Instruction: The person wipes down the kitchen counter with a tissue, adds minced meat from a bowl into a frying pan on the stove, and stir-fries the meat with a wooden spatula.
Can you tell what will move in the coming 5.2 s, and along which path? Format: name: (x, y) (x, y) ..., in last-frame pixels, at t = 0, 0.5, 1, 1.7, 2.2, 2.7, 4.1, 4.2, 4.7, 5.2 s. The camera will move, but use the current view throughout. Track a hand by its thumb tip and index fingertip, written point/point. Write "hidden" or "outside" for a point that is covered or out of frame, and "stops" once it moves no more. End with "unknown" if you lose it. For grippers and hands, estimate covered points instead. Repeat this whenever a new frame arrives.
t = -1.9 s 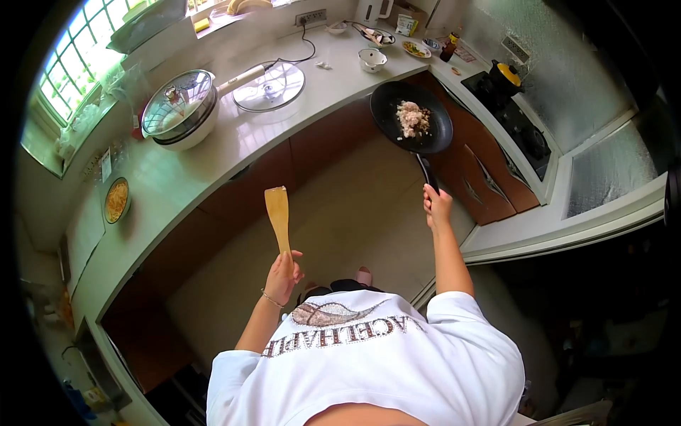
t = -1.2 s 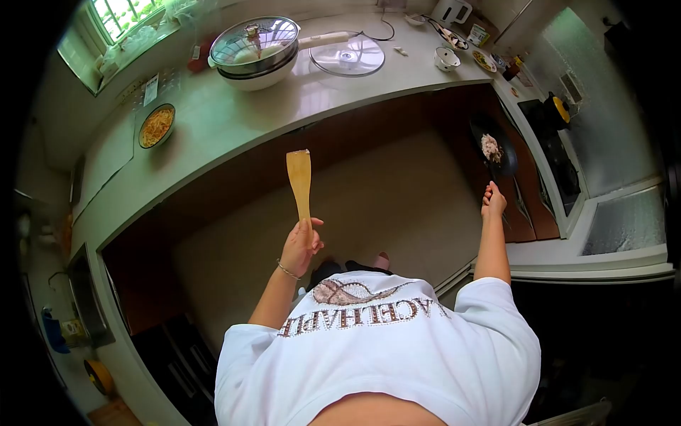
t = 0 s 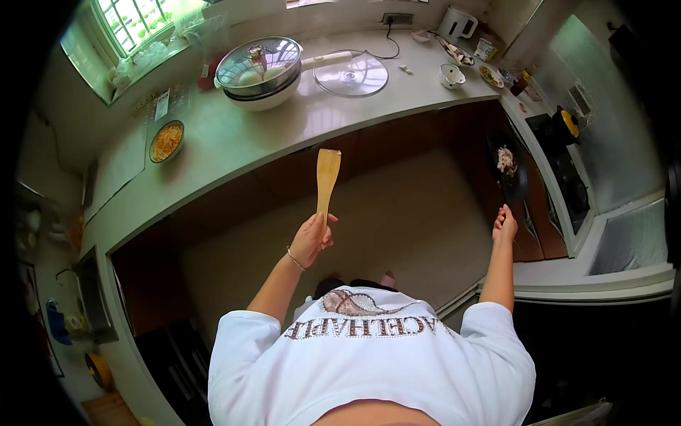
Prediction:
black frying pan with minced meat: (507, 166) (519, 187) (538, 174) (540, 173) (534, 169) (526, 162) (556, 164) (558, 163) (569, 167) (573, 171)
wooden spatula: (326, 184) (361, 179) (368, 184) (381, 192) (385, 187) (395, 190) (484, 180) (492, 177) (508, 142) (519, 122)
left hand: (323, 213)/(336, 221) (353, 206)/(362, 215) (357, 214)/(366, 223) (367, 219)/(375, 228) (373, 215)/(381, 225) (381, 218)/(388, 228) (476, 200)/(478, 208) (484, 195)/(485, 204) (499, 149)/(501, 158) (511, 127)/(511, 135)
right hand: (507, 203)/(506, 208) (514, 225)/(513, 230) (523, 221)/(522, 229) (533, 218)/(532, 224) (533, 223)/(533, 229) (532, 214)/(531, 219) (562, 212)/(561, 216) (565, 210)/(563, 214) (572, 197)/(571, 202) (572, 190)/(570, 193)

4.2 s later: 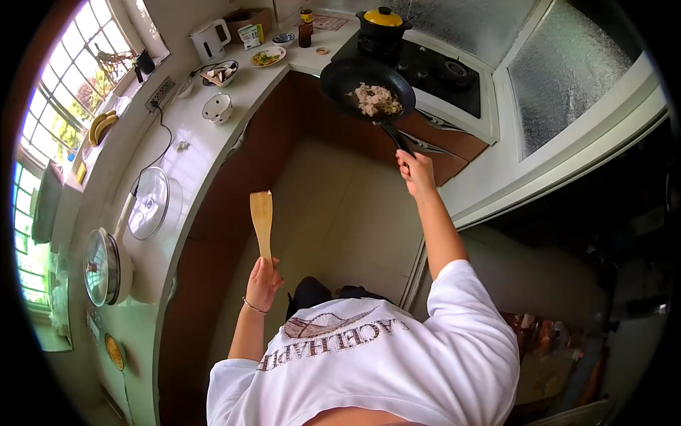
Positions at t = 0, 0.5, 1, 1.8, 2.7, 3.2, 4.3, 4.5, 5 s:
black frying pan with minced meat: (368, 92) (394, 77) (407, 71) (459, 54) stops
wooden spatula: (263, 227) (273, 147) (283, 101) (374, 57) (432, 43) (482, 56) (469, 59) (467, 51) (462, 47)
left hand: (264, 258)/(277, 261) (265, 171)/(275, 177) (273, 121)/(280, 128) (368, 68)/(375, 75) (428, 50)/(436, 56) (451, 63)/(455, 67) (450, 71)/(450, 76) stops
right hand: (402, 155)/(405, 161) (406, 123)/(409, 131) (408, 106)/(407, 113) (462, 73)/(463, 77) (438, 55)/(437, 61) (492, 68)/(490, 70) (478, 65)/(476, 63) (479, 58)/(476, 57) (471, 52)/(469, 51)

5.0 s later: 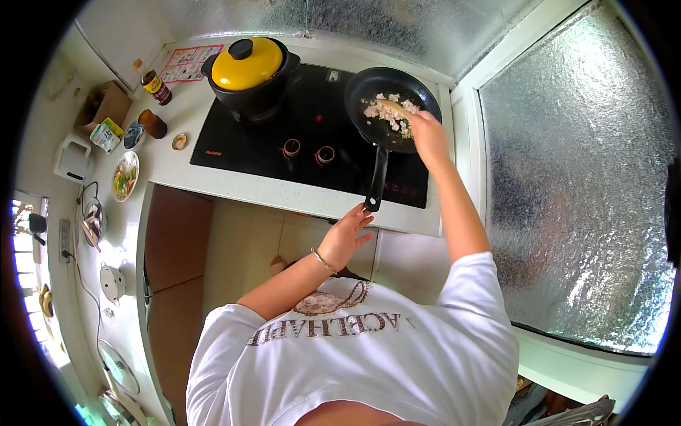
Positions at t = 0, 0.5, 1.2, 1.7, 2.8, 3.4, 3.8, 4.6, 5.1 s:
wooden spatula: (397, 110) (395, 108) (394, 116) (422, 138) (402, 121) (419, 105) (428, 135) (426, 123) (434, 112)
right hand: (414, 123)/(411, 118) (409, 123)/(407, 119) (410, 133)/(406, 129) (436, 151)/(431, 145) (417, 139)/(412, 132) (431, 118)/(428, 114) (444, 147)/(439, 146) (443, 131)/(440, 126) (449, 122)/(447, 119)

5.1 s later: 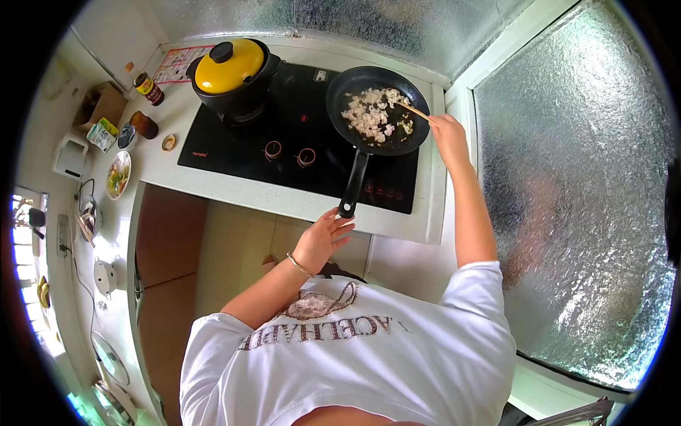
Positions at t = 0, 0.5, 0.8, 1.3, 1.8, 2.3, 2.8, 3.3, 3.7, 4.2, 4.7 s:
black frying pan with minced meat: (377, 112) (375, 109) (369, 105) (365, 103) (364, 104) (367, 104) (367, 104) stops
wooden spatula: (416, 112) (380, 135) (392, 91) (359, 111) (368, 131) (391, 107) (393, 104) (380, 108) (367, 125) (396, 117) (392, 130)
right hand: (432, 123)/(430, 119) (397, 148)/(396, 143) (403, 102)/(404, 98) (374, 128)/(373, 124) (389, 145)/(385, 140) (404, 121)/(404, 116) (405, 120)/(405, 116) (395, 120)/(393, 114) (387, 144)/(383, 138) (412, 132)/(409, 128) (411, 146)/(410, 141)

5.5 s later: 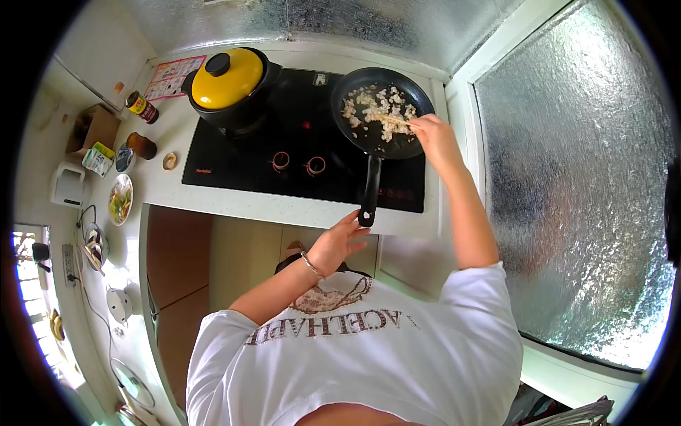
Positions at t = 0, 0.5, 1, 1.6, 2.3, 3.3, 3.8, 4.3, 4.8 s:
wooden spatula: (396, 121) (392, 132) (388, 136) (383, 140) (401, 129) (402, 151) (412, 156) (411, 139) (409, 148)
right hand: (416, 128)/(413, 122) (409, 150)/(407, 144) (404, 152)/(401, 145) (402, 159)/(398, 152) (415, 146)/(412, 140) (417, 174)/(414, 164) (429, 177)/(426, 169) (426, 158)/(422, 151) (431, 165)/(429, 156)

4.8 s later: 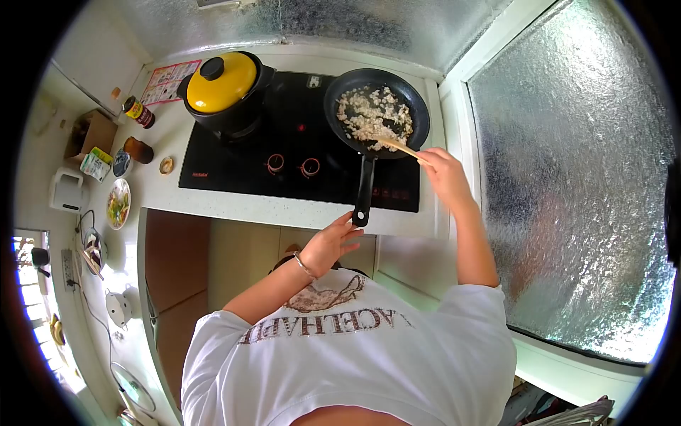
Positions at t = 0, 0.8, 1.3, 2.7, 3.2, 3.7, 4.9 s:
wooden spatula: (401, 147) (385, 133) (399, 125) (380, 130) (389, 124) (406, 114) (412, 142)
right hand: (423, 163)/(421, 155) (402, 149)/(399, 142) (414, 142)/(411, 134) (398, 149)/(395, 145) (408, 138)/(405, 130) (416, 130)/(413, 123) (433, 153)/(430, 146)

